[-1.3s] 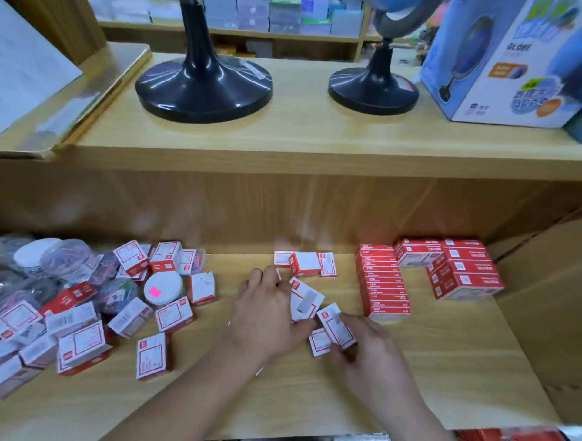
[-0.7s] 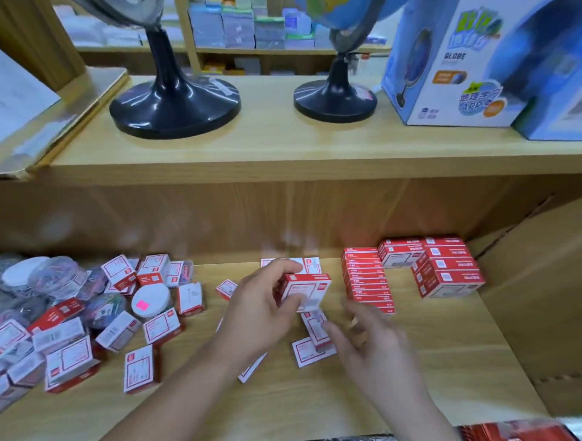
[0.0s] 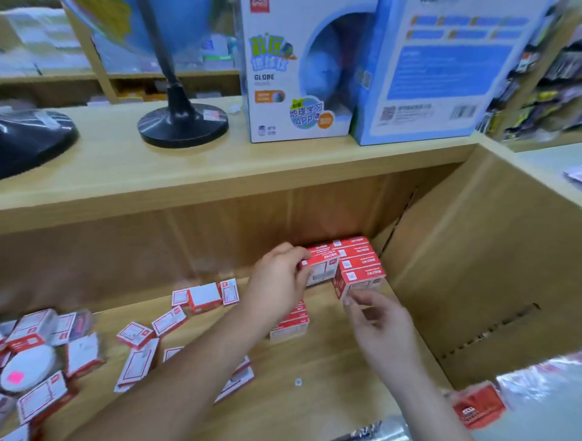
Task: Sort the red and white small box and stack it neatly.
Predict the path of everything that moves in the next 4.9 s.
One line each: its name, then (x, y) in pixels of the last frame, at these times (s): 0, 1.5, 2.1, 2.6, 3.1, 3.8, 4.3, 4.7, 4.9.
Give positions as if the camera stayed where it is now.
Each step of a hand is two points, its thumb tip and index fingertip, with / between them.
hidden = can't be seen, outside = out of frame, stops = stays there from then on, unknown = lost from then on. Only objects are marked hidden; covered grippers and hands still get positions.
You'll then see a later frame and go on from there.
slim red and white box: (236, 384) (243, 372) (246, 351) (237, 348) (240, 352) (222, 358) (206, 367) stops
slim red and white box: (241, 366) (191, 359) (234, 359) (232, 356) (234, 361) (216, 366) (206, 373) stops
red box with plain white face: (205, 296) (205, 296) (205, 296) (205, 296) (205, 296) (205, 296) (203, 316) (126, 353) outside
small red and white box: (173, 354) (173, 354) (173, 354) (173, 354) (173, 354) (170, 376) stops
small red and white box: (181, 296) (181, 296) (181, 296) (182, 297) (179, 316) (161, 321) stops
small red and white box: (169, 320) (169, 320) (169, 320) (173, 312) (175, 346) (151, 347) stops
left hand: (309, 267)/(310, 257) (187, 358)/(187, 356) (229, 368)/(241, 357) (180, 312)/(186, 282) (175, 331)/(173, 315) (161, 403)/(152, 374) (107, 393)/(109, 381) (44, 431)/(52, 407) outside
right hand: (346, 301)/(343, 298) (230, 387)/(252, 364) (252, 378)/(234, 349) (244, 367)/(240, 351) (238, 371)/(235, 353) (217, 384)/(221, 354) (188, 325)/(200, 307) (107, 382)/(121, 356) outside

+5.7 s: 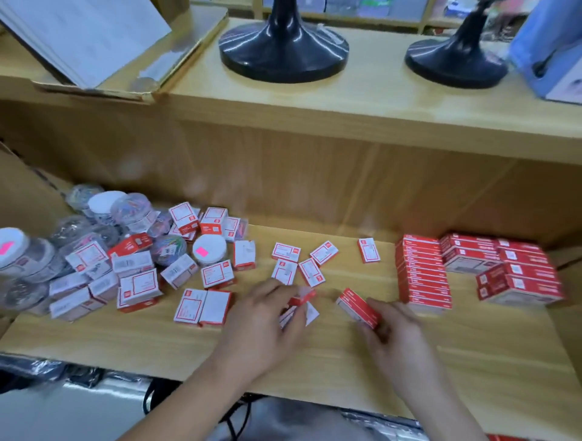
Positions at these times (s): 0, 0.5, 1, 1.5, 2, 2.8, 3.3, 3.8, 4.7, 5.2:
slim red and white box: (360, 306) (357, 296) (356, 301) (365, 297) (415, 256) (378, 236) (384, 236) stops
slim red and white box: (355, 311) (351, 303) (352, 306) (361, 302) (411, 261) (378, 242) (383, 241) stops
slim red and white box: (305, 315) (298, 317) (341, 315) (359, 307) (406, 266) (379, 249) stops
slim red and white box: (285, 271) (285, 271) (285, 271) (285, 271) (285, 271) (285, 271) (285, 271) (292, 273) (306, 276) (377, 272)
small red and white box: (303, 296) (321, 335) stops
small red and white box: (368, 250) (368, 250) (368, 250) (368, 250) (359, 264) hidden hidden (342, 275) (328, 276) (328, 276)
left hand: (301, 308)/(304, 293) (293, 343)/(290, 314) (322, 312)/(339, 306) (354, 309)/(354, 288) (333, 281)/(358, 269) (375, 253)/(353, 249) (374, 251)/(356, 252) (327, 260)/(333, 257) (295, 289)/(304, 262) (357, 278)/(362, 265)
right hand: (358, 328)/(361, 303) (357, 315)/(358, 301) (364, 335)/(366, 299) (356, 312)/(361, 297) (408, 274)/(416, 255) (429, 265)/(433, 264) (421, 285)/(423, 279) (370, 299)/(368, 288) (336, 291)/(338, 267) (381, 278)/(387, 269)

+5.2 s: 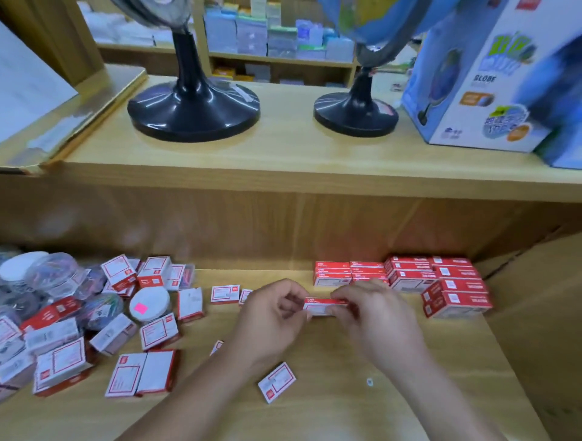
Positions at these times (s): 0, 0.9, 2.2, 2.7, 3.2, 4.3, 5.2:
slim red and white box: (324, 306) (328, 286) (328, 286) (328, 286) (333, 292) hidden hidden
small red and white box: (276, 382) (276, 382) (305, 357) (299, 356) stops
small red and white box: (217, 347) (238, 354) (255, 367) (265, 372) (265, 372) (265, 372) (259, 371)
left hand: (306, 315)/(309, 301) (232, 365)/(242, 343) (261, 371)/(245, 358) (270, 331)/(268, 314) (329, 297)/(322, 276) (379, 365)/(352, 330) (252, 390)/(257, 355)
right hand: (330, 311)/(335, 301) (290, 353)/(294, 330) (310, 373)/(308, 355) (320, 352)/(319, 348) (372, 335)/(369, 338) (385, 365)/(388, 330) (314, 379)/(308, 353)

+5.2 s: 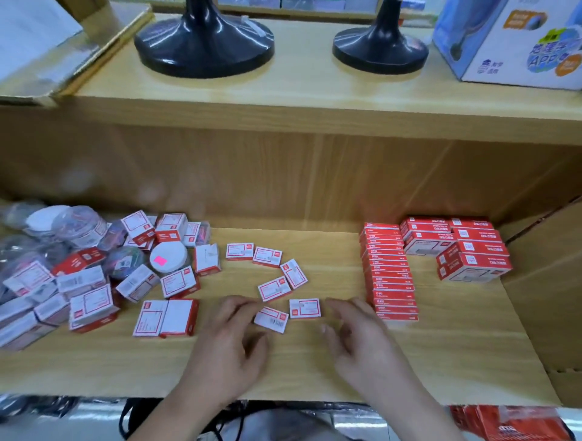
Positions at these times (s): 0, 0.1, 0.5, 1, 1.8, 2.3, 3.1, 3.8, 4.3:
small red and white box: (305, 308) (303, 307) (302, 312) (305, 315) (289, 313) (318, 255) (346, 227) stops
small red and white box: (271, 319) (269, 318) (267, 322) (259, 328) (285, 323) (319, 262) (347, 233) stops
small red and white box: (294, 274) (294, 274) (294, 274) (294, 274) (294, 274) hidden hidden (296, 267) (311, 270)
left hand: (264, 338)/(268, 307) (259, 334)/(264, 304) (271, 331)/(263, 313) (260, 345)/(253, 304) (279, 329)/(283, 300) (313, 271)/(312, 257) (343, 233)/(328, 235) (274, 295)/(270, 277) (269, 308)/(264, 290)
right hand: (324, 329)/(318, 306) (312, 319)/(312, 301) (302, 321)/(314, 313) (309, 327)/(311, 314) (304, 324)/(283, 313) (343, 265)/(340, 248) (380, 256)/(376, 256) (291, 272)/(300, 273) (308, 272)/(305, 254)

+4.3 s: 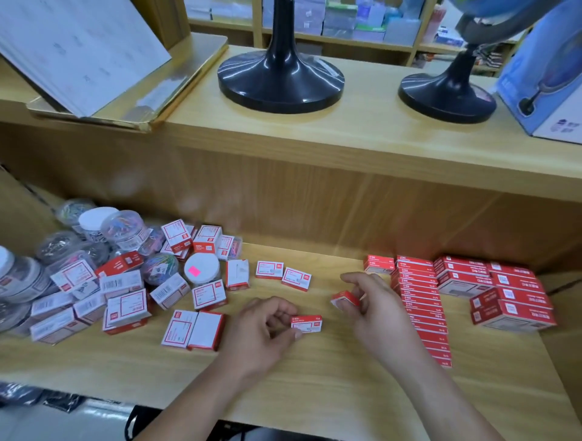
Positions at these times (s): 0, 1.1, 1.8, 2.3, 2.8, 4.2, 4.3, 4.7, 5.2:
small red and white box: (269, 269) (269, 269) (269, 269) (269, 269) (269, 269) (289, 332) (298, 330) (326, 323) (377, 291)
small red and white box: (296, 278) (296, 278) (296, 278) (296, 278) (296, 278) (336, 325) (334, 317) (327, 317) (377, 284)
small red and white box: (306, 324) (309, 327) (313, 321) (330, 317) (379, 278) stops
small red and white box: (345, 300) (320, 315) (319, 310) (330, 310) (380, 272) stops
left hand: (298, 333)/(295, 314) (301, 331)/(298, 310) (304, 323)/(300, 309) (324, 323)/(321, 310) (368, 285)/(363, 282) (284, 338)/(291, 329) (290, 338)/(296, 330) (321, 332)/(324, 312) (364, 298)/(367, 281)
right hand: (340, 301)/(340, 282) (347, 311)/(328, 296) (337, 311)/(319, 307) (342, 325)/(328, 304) (415, 292)/(413, 291) (334, 328)/(338, 321) (337, 323)/(334, 314) (334, 337)/(324, 321) (403, 311)/(401, 301)

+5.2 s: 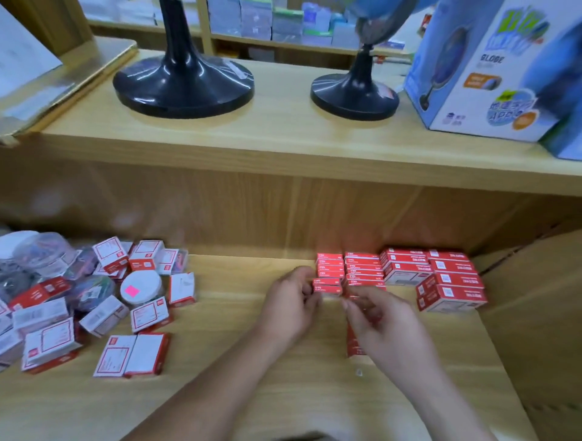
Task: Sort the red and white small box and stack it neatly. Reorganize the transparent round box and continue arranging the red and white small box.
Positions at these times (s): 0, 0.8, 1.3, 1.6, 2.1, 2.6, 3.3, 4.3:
red box with plain white face: (147, 354) (147, 354) (144, 351) (137, 357) (119, 370) (133, 357) hidden (200, 350)
red and white labelled box: (115, 356) (115, 356) (125, 348) (123, 339) hidden hidden hidden hidden
red box with white face: (182, 288) (182, 288) (180, 285) (196, 293) (200, 294) (200, 294) (239, 306) (263, 331)
round jar with white lid and pink sticker: (141, 287) (141, 287) (141, 287) (141, 287) (141, 287) (137, 287) (223, 285) (241, 298)
pile of red and white boxes and round jars: (47, 315) (47, 315) (47, 315) (47, 315) (47, 315) (38, 314) (133, 300) (155, 305)
left hand: (315, 298)/(317, 280) (232, 340)/(236, 316) (140, 373)/(143, 354) (127, 371)/(135, 353) outside outside (71, 345)/(24, 274) (83, 364)/(82, 305)
right hand: (346, 307)/(342, 298) (273, 355)/(268, 345) (159, 334)/(166, 291) (154, 342)/(177, 301) outside (21, 381)/(33, 315) (96, 368)/(133, 311) (131, 357)/(201, 306)

